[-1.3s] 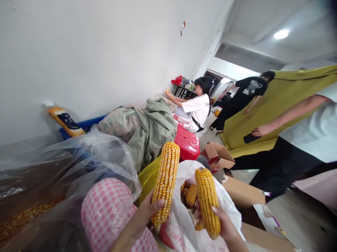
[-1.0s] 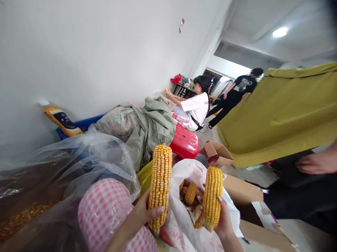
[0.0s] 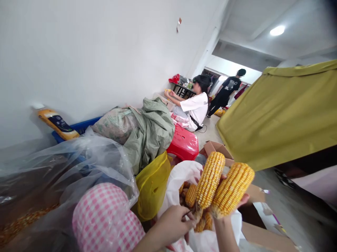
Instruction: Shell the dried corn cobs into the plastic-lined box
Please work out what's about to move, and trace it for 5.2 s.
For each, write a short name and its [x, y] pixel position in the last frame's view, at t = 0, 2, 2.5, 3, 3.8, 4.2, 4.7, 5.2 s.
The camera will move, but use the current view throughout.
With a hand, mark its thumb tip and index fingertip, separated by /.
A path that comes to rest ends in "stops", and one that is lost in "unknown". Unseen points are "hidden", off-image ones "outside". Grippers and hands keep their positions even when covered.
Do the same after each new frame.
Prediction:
pale-speckled dried corn cob: [210, 181] hidden [222, 178] [166, 180] [138, 174] [141, 177] [124, 164] [120, 174]
deep yellow dried corn cob: [232, 190] hidden [248, 190] [194, 182] [178, 161] [135, 151] [143, 160] [147, 175]
small green-handled tool: hidden hidden hidden [154, 195] [128, 187] [131, 183] [119, 182] hidden
left hand: [194, 220]/[195, 217] [202, 230]/[197, 240] [189, 181]/[192, 181] [157, 173]/[164, 177] [125, 163]/[131, 173] [116, 161]/[133, 161] [102, 157]/[120, 162] outside/[3, 198]

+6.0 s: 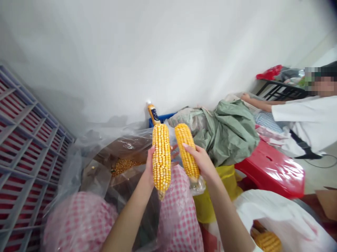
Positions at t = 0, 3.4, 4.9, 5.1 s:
pale-speckled dried corn cob: [161, 158] [158, 184] [117, 163] [110, 171]
deep yellow dried corn cob: [187, 152] [177, 185] hidden [139, 165]
left hand: [156, 146]/[169, 147] [154, 177]/[167, 182] [116, 174]/[110, 168] [109, 175]/[104, 168]
right hand: [183, 144]/[180, 147] [179, 194]/[170, 179] unknown

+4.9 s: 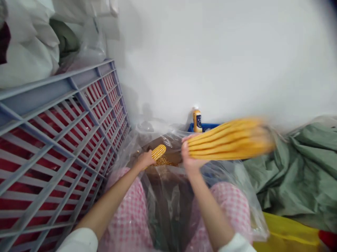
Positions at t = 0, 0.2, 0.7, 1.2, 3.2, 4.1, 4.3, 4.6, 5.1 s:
pale-speckled dried corn cob: [156, 153] [150, 158] [153, 156] [151, 157] [157, 172] [153, 157] [154, 153] [148, 157] [146, 156]
deep yellow dried corn cob: hidden [175, 163] [183, 151] [181, 137] [177, 168] [177, 155] [177, 152] [173, 163] [172, 161]
left hand: [154, 162]/[151, 155] [149, 161]/[147, 154] [145, 161]/[147, 155] [148, 162]/[147, 155] [155, 180]/[154, 171] [151, 164]/[150, 158] [149, 161]/[149, 155] [146, 162]/[146, 155] [144, 162]/[144, 155]

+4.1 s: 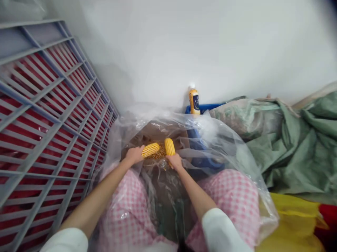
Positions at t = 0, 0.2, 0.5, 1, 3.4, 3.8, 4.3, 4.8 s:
pale-speckled dried corn cob: [148, 150] [149, 146] [143, 152] [140, 151] [148, 151] [148, 153] [146, 155] [149, 149]
deep yellow dried corn cob: [173, 146] [173, 143] [170, 155] [169, 153] [175, 155] [173, 157] [171, 157] [169, 149]
left hand: [146, 158]/[145, 151] [145, 156]/[144, 149] [140, 157]/[140, 149] [138, 157]/[138, 149] [145, 158]/[145, 152] [144, 160]/[144, 154] [143, 163]/[143, 156] [146, 159]/[147, 149]

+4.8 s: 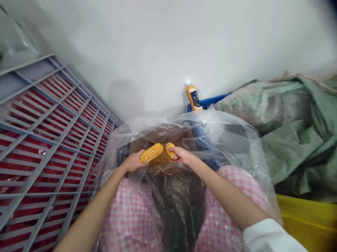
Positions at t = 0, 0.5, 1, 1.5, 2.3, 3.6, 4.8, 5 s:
pale-speckled dried corn cob: [149, 154] [158, 151] [157, 147] [159, 148] [160, 148] [178, 145] stops
deep yellow dried corn cob: [172, 150] [174, 157] [165, 150] [165, 150] [165, 150] [165, 150] [165, 150] hidden
left hand: [147, 165]/[148, 154] [156, 160]/[159, 149] [157, 156]/[159, 147] [162, 157]/[164, 146] [161, 157]/[162, 147] [167, 146]/[167, 155] [155, 144]/[156, 145] [160, 152]/[161, 153]
right hand: [169, 150]/[168, 150] [171, 159]/[173, 155] [175, 135]/[171, 139] [174, 134]/[172, 137] [172, 135]/[170, 138] [187, 127]/[182, 131] unknown

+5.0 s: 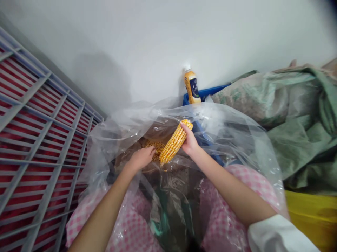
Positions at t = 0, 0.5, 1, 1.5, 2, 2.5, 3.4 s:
pale-speckled dried corn cob: [175, 142] [165, 144] [166, 140] [168, 141] [170, 143] [168, 145] [170, 151]
left hand: [154, 152]/[155, 152] [172, 151]/[165, 142] [173, 153]/[164, 138] [176, 155]/[167, 139] [178, 157]/[168, 141] [176, 156]/[169, 142] [166, 149]/[166, 139]
right hand: [181, 124]/[179, 126] [174, 128]/[171, 128] [173, 132]/[166, 125] [174, 134]/[169, 128] [175, 134]/[171, 132] [172, 131]/[169, 131] [163, 141]/[169, 131]

